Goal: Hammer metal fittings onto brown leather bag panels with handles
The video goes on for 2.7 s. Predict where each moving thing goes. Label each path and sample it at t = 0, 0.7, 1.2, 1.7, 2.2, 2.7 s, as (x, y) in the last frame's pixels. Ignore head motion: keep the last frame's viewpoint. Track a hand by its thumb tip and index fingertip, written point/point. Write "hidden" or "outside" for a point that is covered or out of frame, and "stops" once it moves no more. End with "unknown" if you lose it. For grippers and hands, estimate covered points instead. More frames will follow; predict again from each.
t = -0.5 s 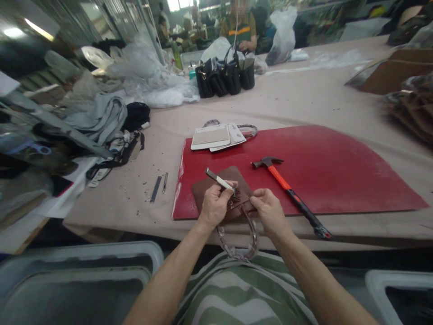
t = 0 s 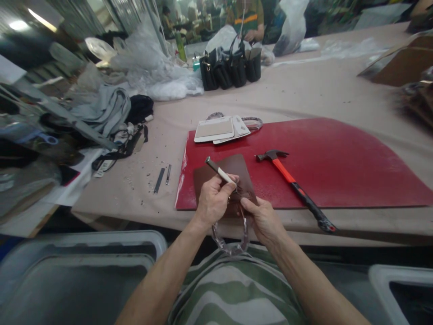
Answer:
brown leather bag panel with handle: (224, 185) (223, 186) (218, 189) (215, 181) stops
metal punch with white wrap: (223, 173) (210, 181) (213, 179) (211, 178) (212, 179) (211, 173)
left hand: (234, 182)/(237, 178) (225, 186)/(225, 185) (225, 185)/(227, 185) (224, 184)/(225, 185) (225, 187)/(228, 185) (223, 181)/(226, 180)
right hand: (239, 199)/(238, 199) (236, 204)/(235, 207) (234, 210)/(230, 206) (233, 207)/(229, 204) (233, 207)/(228, 203) (231, 206)/(229, 210)

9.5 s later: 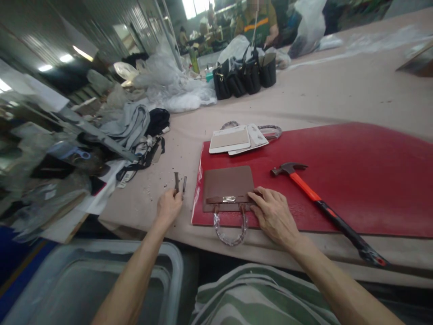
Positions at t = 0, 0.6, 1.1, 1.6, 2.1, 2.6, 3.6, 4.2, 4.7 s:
brown leather bag panel with handle: (229, 188) (228, 187) (228, 189) (237, 192) stops
metal punch with white wrap: (177, 185) (187, 188) stops
flat dark steel chisel: (175, 192) (175, 192) (175, 192) (175, 192) (175, 192) (175, 192) (171, 190) (162, 199) (157, 203)
left hand: (179, 192)/(180, 196) (212, 201)/(216, 204) (204, 205)/(212, 211) (217, 214)/(226, 211) (217, 216)/(227, 212) (221, 216)/(231, 212) (174, 193)/(171, 195) (167, 199)/(160, 198) (165, 202)/(159, 199)
right hand: (254, 204)/(248, 195) (247, 200)/(243, 202) (252, 203)/(246, 209) (264, 205)/(254, 208) (253, 214)/(254, 210) (255, 208)/(248, 199) stops

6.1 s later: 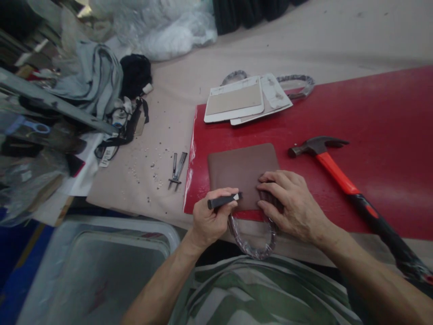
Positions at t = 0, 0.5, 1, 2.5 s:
left hand: (234, 202)/(231, 195) (237, 203)/(236, 198) (237, 203)/(237, 198) (239, 198)/(243, 196)

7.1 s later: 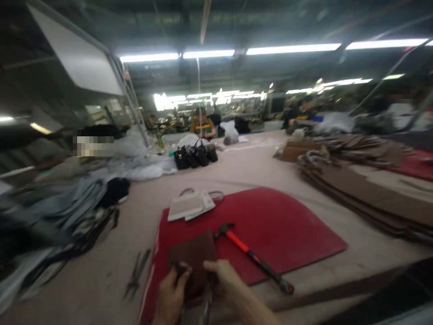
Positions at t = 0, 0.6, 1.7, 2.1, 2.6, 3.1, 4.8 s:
brown leather bag panel with handle: (193, 263) (191, 263) (183, 268) (182, 273) (185, 270) (189, 265) (188, 257)
flat dark steel chisel: (180, 269) (174, 272) (169, 267) (164, 276) (170, 275) (171, 274) (180, 256)
left hand: (190, 264)/(191, 265) (183, 273)/(183, 271) (178, 271)/(178, 266) (176, 272)/(174, 272) (181, 275)/(179, 273) (182, 271)/(180, 271) (186, 263)/(187, 258)
right hand: (203, 248)/(202, 247) (203, 283)/(201, 278) unknown

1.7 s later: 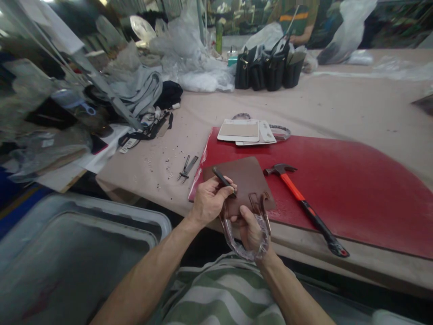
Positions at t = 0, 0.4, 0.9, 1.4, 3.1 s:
flat dark steel chisel: (224, 180) (220, 185) (225, 187) (226, 186) (234, 176)
left hand: (233, 187)/(232, 183) (233, 187)/(228, 186) (236, 192)/(233, 189) (238, 189)/(233, 188) (238, 184)/(241, 181)

